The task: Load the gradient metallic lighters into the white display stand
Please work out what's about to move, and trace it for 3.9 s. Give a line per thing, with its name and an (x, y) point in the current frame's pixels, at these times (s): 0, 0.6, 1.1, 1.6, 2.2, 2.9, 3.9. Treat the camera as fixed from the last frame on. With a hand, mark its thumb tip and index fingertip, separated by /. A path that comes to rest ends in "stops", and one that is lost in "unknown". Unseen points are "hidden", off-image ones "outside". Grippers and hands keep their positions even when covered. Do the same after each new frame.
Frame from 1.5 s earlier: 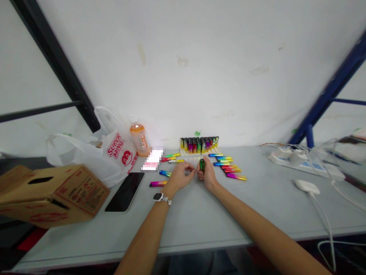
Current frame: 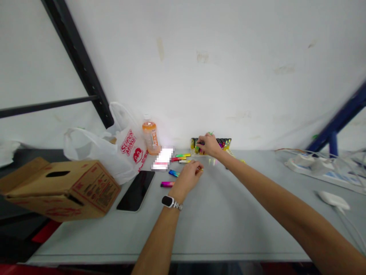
red-gold gradient lighter: (199, 170) (197, 159) (213, 160) (214, 166) (215, 167) (210, 169) (199, 150)
silver-gold gradient lighter: (185, 161) (185, 161) (185, 161) (185, 161) (185, 161) (192, 162) (197, 170)
left hand: (201, 171)/(204, 169) (193, 155)/(192, 153) (210, 172)/(205, 173) (206, 164)/(203, 173) (206, 165)/(203, 174) (192, 169)/(194, 163) (195, 172)/(197, 170)
right hand: (198, 145)/(197, 144) (200, 148)/(199, 144) (208, 158)/(209, 162) (215, 157)/(214, 170) (215, 156)/(213, 170) (205, 161)/(205, 162) (198, 146)/(195, 146)

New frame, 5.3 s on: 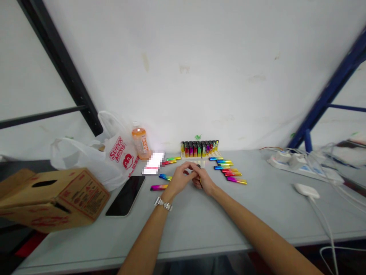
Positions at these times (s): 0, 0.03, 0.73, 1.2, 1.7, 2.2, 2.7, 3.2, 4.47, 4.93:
silver-gold gradient lighter: (197, 176) (197, 177) (199, 171) (201, 170) (201, 169) (193, 172) (184, 150) (182, 150) hidden hidden
red-gold gradient lighter: (169, 163) (169, 163) (169, 163) (169, 163) (169, 163) (169, 163) (169, 163) (174, 167) (188, 164) (198, 171)
left hand: (197, 171)/(198, 167) (197, 171)/(198, 168) (194, 169)/(194, 169) (197, 172)/(196, 168) (198, 173)/(197, 169) (184, 170)/(185, 160) (185, 173)/(182, 164) (181, 176)/(189, 170) (191, 163)/(188, 160) (199, 170)/(199, 167)
right hand: (191, 164)/(196, 178) (192, 164)/(195, 179) (200, 161)/(200, 175) (203, 159)/(201, 175) (202, 160)/(200, 173) (190, 165)/(191, 167) (183, 147)/(183, 145) (181, 146)/(181, 145) (194, 163)/(194, 172) (199, 159)/(194, 174)

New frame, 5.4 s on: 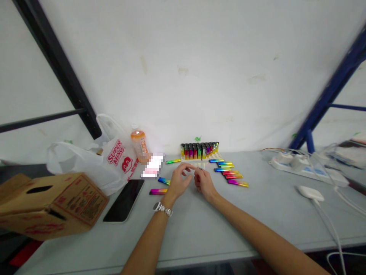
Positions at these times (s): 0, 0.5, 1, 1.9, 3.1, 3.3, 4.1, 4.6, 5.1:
red-gold gradient lighter: (200, 176) (199, 176) (196, 172) (185, 152) (181, 151) hidden hidden hidden hidden
green-gold gradient lighter: (173, 161) (173, 161) (173, 161) (173, 161) (181, 167) (186, 168) (197, 174) stops
left hand: (190, 176)/(195, 169) (187, 175)/(193, 171) (184, 171)/(184, 164) (182, 169)/(179, 159) (183, 169)/(183, 167) (189, 168)/(187, 167) (194, 178)/(194, 173) (194, 179)/(194, 173) (184, 176)/(182, 172)
right hand: (195, 167)/(197, 178) (195, 168)/(197, 178) (191, 168)/(193, 171) (184, 149)/(183, 147) (179, 150)/(181, 149) (186, 152)/(183, 163) (193, 169)/(195, 182) (192, 169)/(194, 181) (188, 169)/(190, 174)

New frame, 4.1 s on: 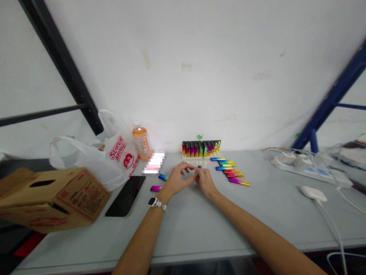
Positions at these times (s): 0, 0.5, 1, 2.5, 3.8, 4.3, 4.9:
green-gold gradient lighter: (199, 171) (198, 171) (198, 170) (184, 152) (185, 149) stops
blue-gold gradient lighter: (164, 177) (164, 177) (164, 177) (164, 177) (206, 169) (205, 168) (209, 164)
magenta-gold gradient lighter: (157, 188) (157, 188) (157, 188) (157, 188) (157, 188) (192, 180) (196, 179)
left hand: (196, 176)/(196, 170) (196, 176)/(196, 171) (186, 173)/(184, 169) (169, 162)/(177, 159) (181, 160)/(188, 165) (193, 185)/(192, 180) (200, 179)/(199, 179)
right hand: (195, 167)/(197, 179) (194, 166)/(196, 178) (190, 166)/(192, 171) (186, 157)/(182, 151) (206, 160)/(203, 170) (205, 162)/(203, 170) (207, 159)/(208, 160)

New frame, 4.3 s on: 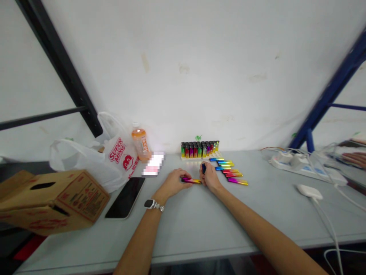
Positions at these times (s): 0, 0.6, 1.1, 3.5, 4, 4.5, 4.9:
blue-gold gradient lighter: (204, 169) (208, 164) (213, 148) stops
magenta-gold gradient lighter: (191, 180) (195, 179) (201, 174) (214, 172) (218, 163) (223, 154) (216, 147)
left hand: (191, 185)/(191, 180) (199, 179)/(197, 179) (205, 175)/(202, 174) (214, 180)/(211, 175) (216, 182)/(212, 176) (215, 174)/(215, 174) (218, 170)/(219, 170)
right hand: (203, 163)/(201, 171) (205, 160)/(206, 160) (211, 148)/(210, 147) (213, 161)/(215, 176) (214, 161)/(215, 166) (221, 154)/(217, 149) (215, 146)/(214, 142)

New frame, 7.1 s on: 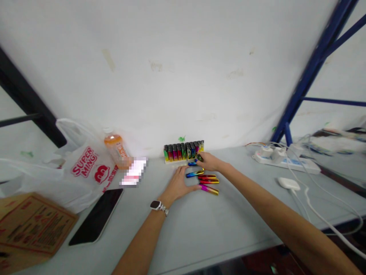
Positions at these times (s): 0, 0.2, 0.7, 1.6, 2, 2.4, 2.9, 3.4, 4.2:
green-gold gradient lighter: (200, 158) (204, 159) (207, 164) (207, 165) (205, 156) (201, 151) (198, 150) stops
magenta-gold gradient lighter: (209, 189) (209, 189) (209, 189) (209, 189) (207, 184) (198, 175) (192, 172) (190, 169) (181, 169)
left hand: (200, 187)/(191, 167) (200, 186)/(193, 168) (201, 186)/(194, 171) (204, 193)/(200, 174) (202, 189)/(204, 186) (200, 177)/(199, 177) (193, 167)/(192, 168) (189, 164)/(188, 165) (181, 162)/(180, 166)
right hand: (195, 163)/(197, 162) (200, 155)/(201, 159) (207, 155)/(209, 171) (209, 156)/(208, 169) (202, 153)/(202, 153) (198, 148)/(197, 145) (199, 148)/(197, 147) (202, 149)/(196, 150) (193, 167)/(190, 165)

